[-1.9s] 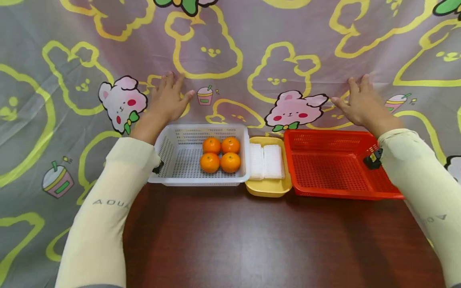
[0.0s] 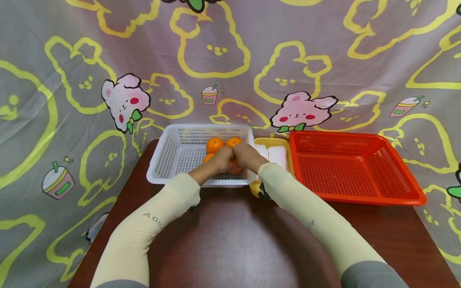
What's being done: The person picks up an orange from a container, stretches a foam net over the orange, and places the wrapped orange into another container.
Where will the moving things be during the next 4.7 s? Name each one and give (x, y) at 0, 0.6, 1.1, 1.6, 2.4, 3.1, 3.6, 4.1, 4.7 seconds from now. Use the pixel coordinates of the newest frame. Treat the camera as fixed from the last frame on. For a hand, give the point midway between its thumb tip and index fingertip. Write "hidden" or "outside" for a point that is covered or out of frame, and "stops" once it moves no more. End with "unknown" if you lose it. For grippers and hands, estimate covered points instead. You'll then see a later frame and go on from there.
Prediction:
orange: (235, 166) (236, 145) (249, 155) (267, 171) (273, 208) (276, 224) (276, 222) stops
white foam net: (277, 158) (277, 158) (277, 158) (277, 158) (277, 158) (277, 158) (277, 158) (277, 158) (287, 154)
left hand: (233, 163) (238, 146) (250, 153) (266, 169) (271, 207) (273, 223) (273, 221) stops
right hand: (237, 163) (239, 144) (254, 154) (272, 171) (280, 210) (281, 225) (281, 224) (283, 219) (265, 162)

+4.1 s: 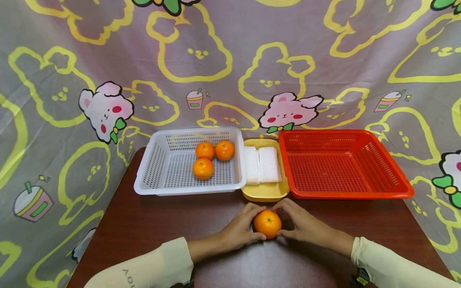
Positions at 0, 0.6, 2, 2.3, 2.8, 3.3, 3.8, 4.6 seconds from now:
white foam net: (269, 164) (272, 158) (263, 152) (270, 164) (271, 187) (276, 194) (275, 196) (273, 191)
left hand: (266, 223) (266, 222) (257, 190) (258, 169) (260, 182) (268, 187) (267, 186) (263, 190)
right hand: (275, 221) (254, 164) (266, 152) (272, 166) (269, 187) (272, 190) (271, 195) (270, 190)

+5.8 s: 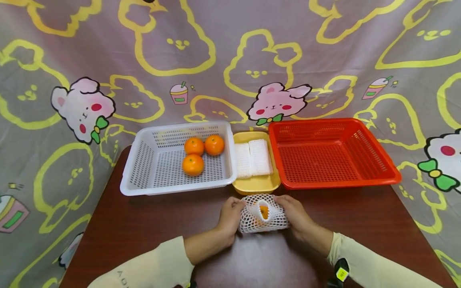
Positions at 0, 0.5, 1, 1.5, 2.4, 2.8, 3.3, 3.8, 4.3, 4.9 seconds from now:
orange: (263, 216) (263, 216) (261, 212) (261, 209) (261, 190) (264, 185) (264, 188) (280, 168) (290, 136) (285, 145)
white foam net: (263, 215) (262, 219) (262, 215) (261, 212) (260, 195) (263, 191) (264, 191) (280, 170) (290, 137) (285, 146)
left hand: (246, 203) (247, 208) (248, 205) (251, 199) (247, 188) (252, 180) (258, 186) (268, 176) (296, 185) (295, 185)
right hand: (272, 201) (269, 207) (267, 196) (265, 195) (262, 191) (267, 188) (268, 190) (283, 169) (295, 135) (286, 142)

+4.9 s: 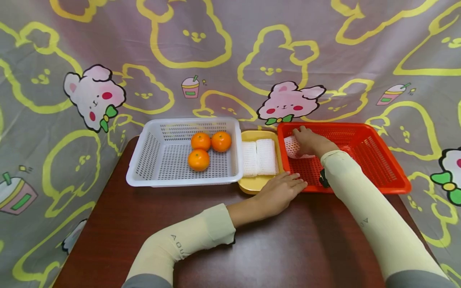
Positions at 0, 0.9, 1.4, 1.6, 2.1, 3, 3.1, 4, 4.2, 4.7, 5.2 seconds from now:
orange: (199, 160) (199, 160) (199, 160) (199, 160) (200, 160) (200, 157) (201, 157) (236, 157) (251, 170) (264, 203) (264, 216)
left hand: (302, 188) (302, 188) (298, 186) (280, 177) (196, 147) (201, 158) (202, 158) (236, 156) (251, 170) (264, 202) (264, 215)
right hand: (294, 144) (293, 143) (294, 143) (294, 136) (249, 136) (203, 158) (203, 157) (242, 157) (257, 170) (271, 203) (269, 217)

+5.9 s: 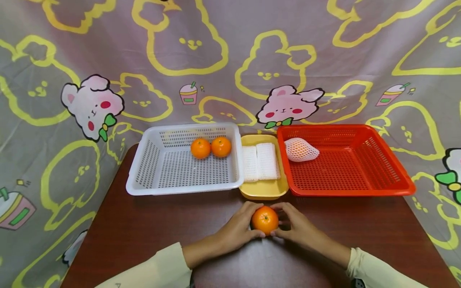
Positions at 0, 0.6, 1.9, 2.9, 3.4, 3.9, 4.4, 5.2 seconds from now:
white foam net: (267, 161) (267, 161) (266, 158) (259, 150) (263, 178) (264, 197) (273, 211) (266, 212)
left hand: (265, 220) (264, 221) (265, 221) (267, 213) (254, 180) (260, 191) (268, 197) (271, 202)
right hand: (270, 222) (257, 185) (251, 162) (262, 148) (266, 175) (277, 193) (272, 201) (271, 201)

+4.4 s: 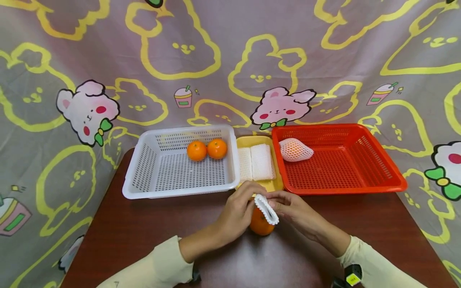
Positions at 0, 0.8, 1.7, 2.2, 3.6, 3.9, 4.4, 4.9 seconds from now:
white foam net: (266, 209) (259, 211) (264, 207) (264, 202) (262, 219) stops
left hand: (262, 197) (266, 201) (257, 193) (257, 193) (244, 207) (245, 208) (247, 208) (250, 204)
right hand: (267, 201) (266, 201) (264, 197) (268, 195) (273, 206) (274, 209) (272, 205) (270, 202)

